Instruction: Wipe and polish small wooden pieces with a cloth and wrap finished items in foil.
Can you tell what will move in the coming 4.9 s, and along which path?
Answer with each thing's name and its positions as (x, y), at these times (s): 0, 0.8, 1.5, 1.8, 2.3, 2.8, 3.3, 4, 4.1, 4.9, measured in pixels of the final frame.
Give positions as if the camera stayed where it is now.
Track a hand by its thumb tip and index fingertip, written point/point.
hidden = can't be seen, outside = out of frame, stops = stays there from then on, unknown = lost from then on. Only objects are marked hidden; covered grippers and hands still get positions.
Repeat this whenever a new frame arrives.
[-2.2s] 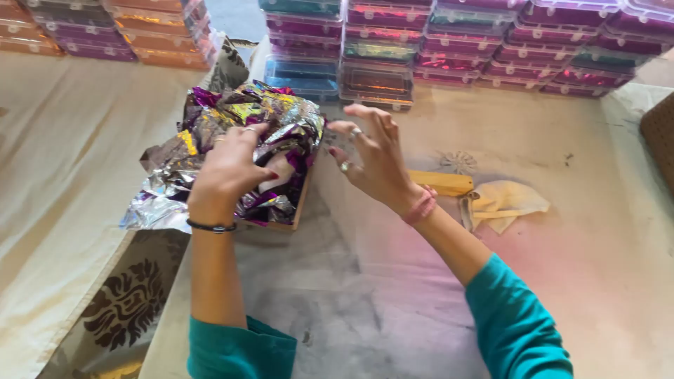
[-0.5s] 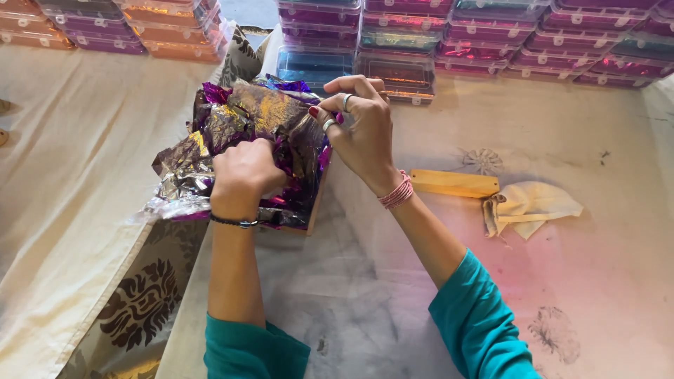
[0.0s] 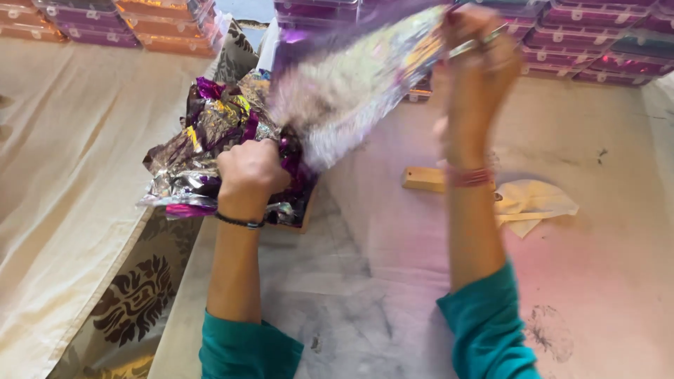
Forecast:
purple and silver foil sheet: (353, 84) (429, 208) (445, 234) (446, 245) (451, 264) (422, 207) (457, 225) stops
stacked pair of wooden pieces: (440, 180) (440, 180) (440, 180) (440, 180) (437, 184) (501, 135) (446, 198) (452, 198) stops
cream cloth: (532, 204) (532, 204) (514, 216) (557, 197) (587, 185) stops
left hand: (275, 172)/(269, 163) (414, 214)/(433, 176) (439, 277)/(470, 256) (470, 324)/(471, 266) (469, 335)/(438, 301) (434, 270)/(445, 218) (441, 291)/(479, 264) (464, 315)/(483, 275) stops
right hand: (453, 33)/(444, 32) (495, 172)/(492, 173) (534, 208)/(532, 197) (610, 185)/(614, 178) (435, 196)/(431, 174) (501, 157)/(512, 129) (446, 210)/(444, 186) (474, 216)/(480, 190) stops

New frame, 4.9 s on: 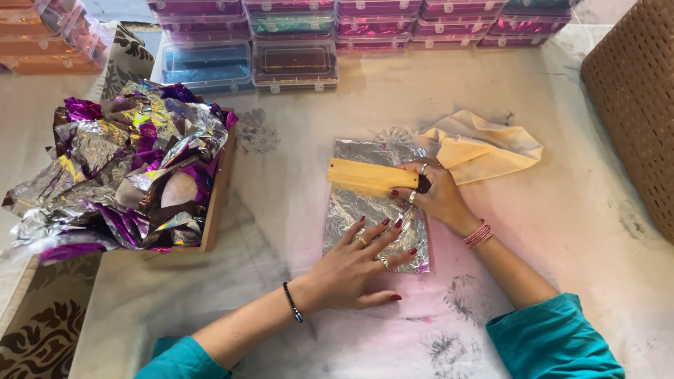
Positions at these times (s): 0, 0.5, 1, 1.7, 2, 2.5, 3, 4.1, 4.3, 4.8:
purple and silver foil sheet: (377, 205) (377, 205) (377, 205) (366, 182) (361, 181) (368, 187) (363, 167) (355, 164) (353, 164) (359, 166)
stacked pair of wooden pieces: (374, 178) (385, 186) (382, 189) (365, 186) (360, 190) (360, 191) (364, 187) hidden hidden hidden
left hand: (396, 296)/(412, 253) (396, 295)/(411, 249) (358, 154)/(347, 130) (338, 127)/(332, 128) (329, 127)/(313, 108) (341, 251)/(347, 220) (332, 207)/(331, 201) (323, 163)/(319, 155) (300, 159)/(300, 143) (362, 196)/(357, 174)
right hand: (395, 194)/(398, 170) (408, 198)/(410, 178) (405, 199)/(407, 179) (389, 199)/(392, 177) (385, 200)/(385, 177) (383, 201)/(384, 179) (424, 161)/(396, 155) (375, 197)/(370, 167) (375, 198)/(370, 172) (381, 201)/(374, 175)

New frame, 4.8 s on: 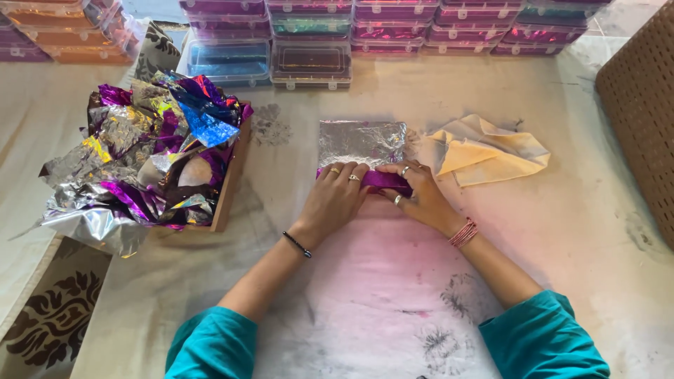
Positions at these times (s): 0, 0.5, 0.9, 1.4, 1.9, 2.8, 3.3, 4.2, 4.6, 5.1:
left hand: (367, 189)/(363, 167) (375, 189)/(360, 172) (375, 188)/(356, 171) (370, 186)/(354, 166) (352, 190)/(316, 160) (358, 188)/(355, 164) (360, 184)/(355, 164) (337, 158)/(332, 161) (330, 154)/(327, 157) (342, 166)/(347, 161)
right hand: (386, 195)/(380, 169) (387, 195)/(390, 174) (385, 202)/(387, 170) (384, 191)/(390, 165) (388, 193)/(391, 169) (392, 150)/(394, 142) (386, 178)/(389, 140) (388, 178)/(388, 162) (392, 170)/(391, 164) (391, 165)/(396, 164)

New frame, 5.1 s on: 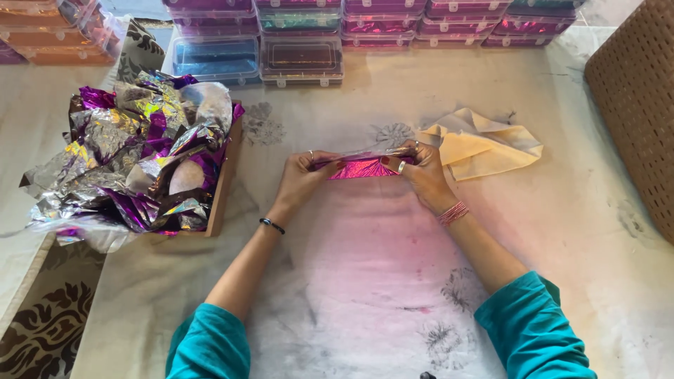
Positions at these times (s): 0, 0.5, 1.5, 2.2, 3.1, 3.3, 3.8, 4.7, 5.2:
purple and silver foil sheet: (361, 165) (361, 164) (359, 160) (332, 154) (284, 137) stops
left hand: (338, 165)/(342, 159) (332, 157)/(337, 151) (329, 154)/(332, 150) (313, 164)/(305, 161) (273, 153)/(260, 164) (305, 155)/(278, 130) (397, 214)/(369, 170) (398, 217)/(386, 172) (399, 214)/(386, 170)
right hand: (386, 163)/(391, 162) (387, 168)/(383, 152) (380, 169)/(383, 146) (400, 141)/(400, 132) (401, 141)/(402, 133) (401, 142)/(401, 133) (402, 150)/(401, 137) outside unknown

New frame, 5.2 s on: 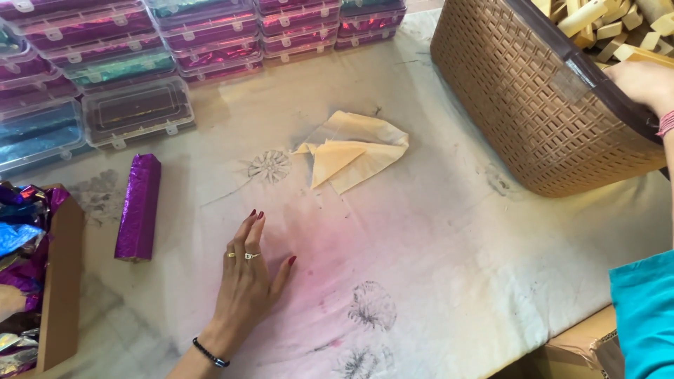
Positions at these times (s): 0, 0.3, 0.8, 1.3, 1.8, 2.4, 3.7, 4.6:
slotted wooden piece: hidden hidden hidden (296, 251) (248, 281) (258, 268) (269, 269) (271, 233)
slotted wooden piece: hidden hidden hidden (305, 244) (237, 267) (247, 262) (380, 137) (461, 196)
flat wooden piece: hidden hidden hidden (323, 258) (256, 276) (446, 162) (428, 185) (428, 185)
left hand: (291, 257)/(259, 218) (291, 257)/(259, 218) (293, 265)/(259, 226) (229, 244)/(271, 226) (245, 229)/(266, 225) (250, 234)/(254, 215) (261, 238)/(238, 206) (259, 253)/(246, 231)

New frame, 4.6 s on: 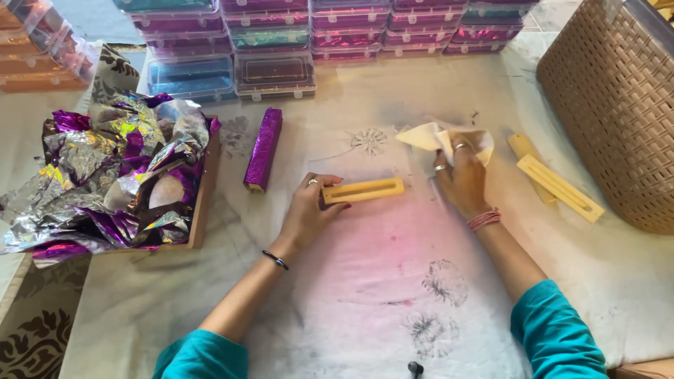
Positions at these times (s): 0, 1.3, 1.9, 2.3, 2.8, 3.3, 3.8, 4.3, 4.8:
cream cloth: (448, 142) (423, 167) (428, 164) (429, 177) (383, 185) (379, 187) (366, 196) (369, 191) (362, 195)
left hand: (348, 206)/(340, 184) (358, 211)/(343, 193) (360, 212)/(347, 193) (359, 213)/(346, 195) (358, 212)/(346, 194) (354, 214)/(342, 195) (349, 212)/(343, 192) stops
right hand: (437, 156)/(446, 146) (420, 188)/(439, 153) (471, 150)/(477, 138) (464, 191)/(447, 168) (384, 194)/(392, 182) (377, 211)/(365, 188) (364, 215)/(354, 197) (367, 219)/(353, 194) (361, 221)/(350, 198)

